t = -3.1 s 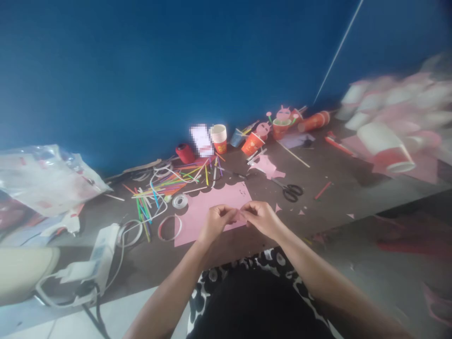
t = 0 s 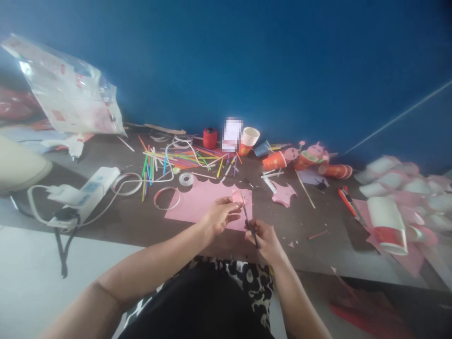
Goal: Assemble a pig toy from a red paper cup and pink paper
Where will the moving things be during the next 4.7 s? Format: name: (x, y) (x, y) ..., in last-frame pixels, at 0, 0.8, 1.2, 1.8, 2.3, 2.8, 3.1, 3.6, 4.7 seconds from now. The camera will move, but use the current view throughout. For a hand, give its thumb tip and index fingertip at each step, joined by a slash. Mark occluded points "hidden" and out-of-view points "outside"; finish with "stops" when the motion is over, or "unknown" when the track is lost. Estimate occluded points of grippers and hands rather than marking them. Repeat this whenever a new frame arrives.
right hand: (244, 231)/(245, 229) (240, 231)/(243, 230) (239, 230)/(243, 232) (239, 230)/(244, 232) (239, 231)/(244, 232) (240, 232)/(245, 234) (241, 233)/(246, 234) (243, 234)/(249, 236) (248, 236)/(253, 238)

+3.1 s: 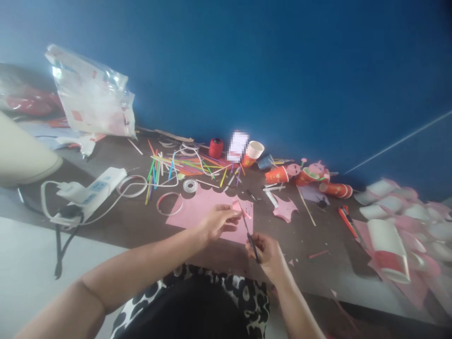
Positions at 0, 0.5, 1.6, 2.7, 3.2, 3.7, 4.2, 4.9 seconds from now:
black-handled scissors: (250, 237) (252, 238) (256, 241) (257, 240) (255, 238) (259, 238) (264, 239) (266, 240)
small pink paper piece: (237, 206) (237, 206) (237, 203) (235, 203) (242, 202) (252, 207) (255, 208) (254, 212)
left hand: (244, 212)/(242, 215) (243, 214)/(241, 216) (239, 216)/(235, 218) (237, 209)/(236, 213) (247, 208)/(244, 215) (251, 208)/(249, 214) (255, 209)/(250, 215) (252, 215)/(254, 217)
right hand: (243, 245)/(247, 247) (245, 246)/(250, 248) (250, 249)/(255, 252) (252, 248)/(257, 252) (248, 245)/(254, 250) (254, 244)/(257, 249) (257, 248)/(262, 253) (263, 253)/(268, 257)

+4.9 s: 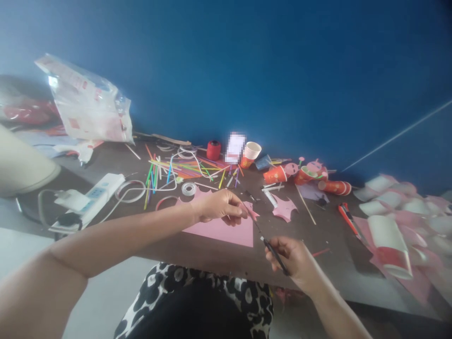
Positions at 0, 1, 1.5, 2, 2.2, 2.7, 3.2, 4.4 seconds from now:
small pink paper piece: (251, 213) (247, 209) (245, 206) (243, 205) (242, 206) (241, 205) (242, 211) (239, 220)
left hand: (249, 216)/(252, 219) (247, 209)/(244, 213) (245, 208)/(242, 213) (244, 209)/(241, 214) (243, 213)/(241, 216) (245, 211)/(242, 214) (242, 211)/(241, 216) (243, 224)/(240, 220)
right hand: (262, 254)/(267, 258) (262, 251)/(270, 255) (261, 250)/(270, 255) (260, 252)/(270, 257) (260, 253)/(271, 257) (260, 254)/(271, 257) (259, 255)/(269, 258) (253, 226)/(252, 221)

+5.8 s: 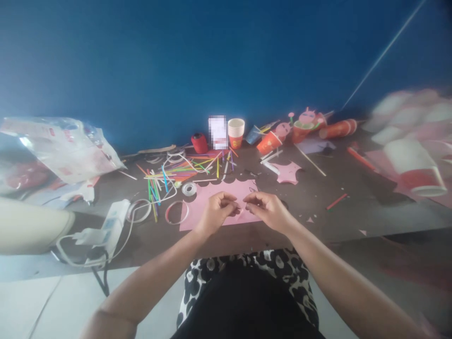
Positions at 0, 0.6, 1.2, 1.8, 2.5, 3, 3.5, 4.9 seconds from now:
black-handled scissors: (278, 202) (278, 202) (278, 202) (278, 202) (278, 202) (278, 202) (278, 202) (254, 217)
small pink paper piece: (240, 203) (241, 204) (240, 200) (241, 204) (241, 204) (241, 203) (241, 204) (235, 194)
left hand: (240, 204)/(236, 201) (244, 206)/(242, 209) (240, 202)/(238, 205) (243, 207)/(242, 211) (239, 206)/(240, 207) (242, 206)/(241, 206) (242, 211)/(243, 211) (236, 195)/(236, 196)
right hand: (246, 205)/(243, 203) (243, 204)/(244, 210) (242, 200)/(241, 202) (244, 205)/(241, 206) (247, 208)/(238, 209) (243, 205)/(241, 204) (246, 210)/(245, 212) (254, 225)/(258, 220)

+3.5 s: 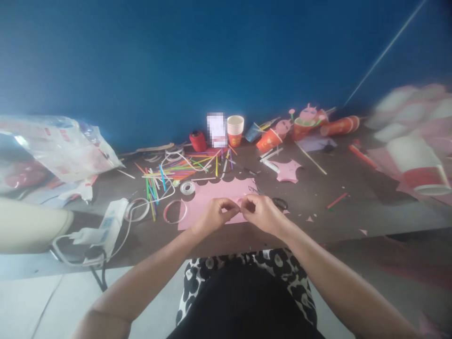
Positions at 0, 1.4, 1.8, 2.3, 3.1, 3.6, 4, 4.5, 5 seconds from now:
black-handled scissors: (276, 202) (252, 217) (251, 215) (252, 216) (253, 219) (254, 221) (254, 221) (255, 223) (257, 224)
small pink paper piece: (239, 203) (233, 194) (232, 195) (233, 195) (236, 198) stops
left hand: (240, 211)/(241, 211) (234, 194)/(235, 196) (234, 195)/(236, 197) (235, 195)/(235, 197) (240, 196)/(241, 202) (240, 198)/(241, 203) stops
right hand: (245, 209)/(244, 212) (253, 226)/(257, 219) (253, 224)/(258, 217) (252, 226)/(260, 222) (254, 224)/(258, 224) (254, 226)/(260, 226) (254, 226)/(261, 227) (255, 229)/(264, 228) (256, 231)/(266, 230)

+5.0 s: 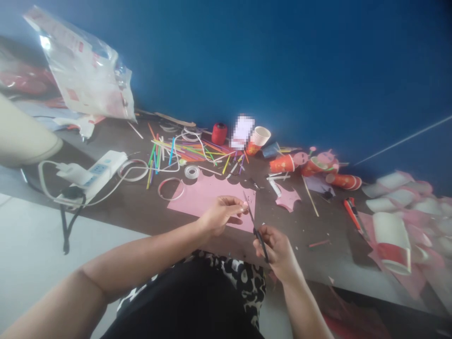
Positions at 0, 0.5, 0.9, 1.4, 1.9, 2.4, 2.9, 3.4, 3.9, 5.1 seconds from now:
black-handled scissors: (257, 234) (259, 235) (263, 236) (266, 234) (268, 232) (266, 233) (266, 233) (267, 234) (271, 236) (270, 240)
small pink paper piece: (246, 204) (246, 206) (246, 207) (247, 208) (249, 208) (252, 210) (251, 211) (252, 212) (253, 213) (251, 218)
left hand: (250, 204)/(246, 209) (250, 206)/(245, 209) (250, 209)/(245, 210) (251, 210)/(246, 212) (250, 208)/(245, 210) (252, 208)/(248, 211) (252, 210)/(248, 213) (254, 212)/(250, 215) (256, 214)/(252, 217) (254, 220)/(250, 221)
right hand: (251, 240)/(258, 242) (253, 244)/(263, 244) (257, 246)/(268, 246) (261, 250)/(276, 247) (266, 245)/(277, 246) (260, 245)/(270, 244) (262, 246)/(273, 245) (263, 247)/(275, 248) (268, 250)/(276, 245) (266, 251)/(275, 248)

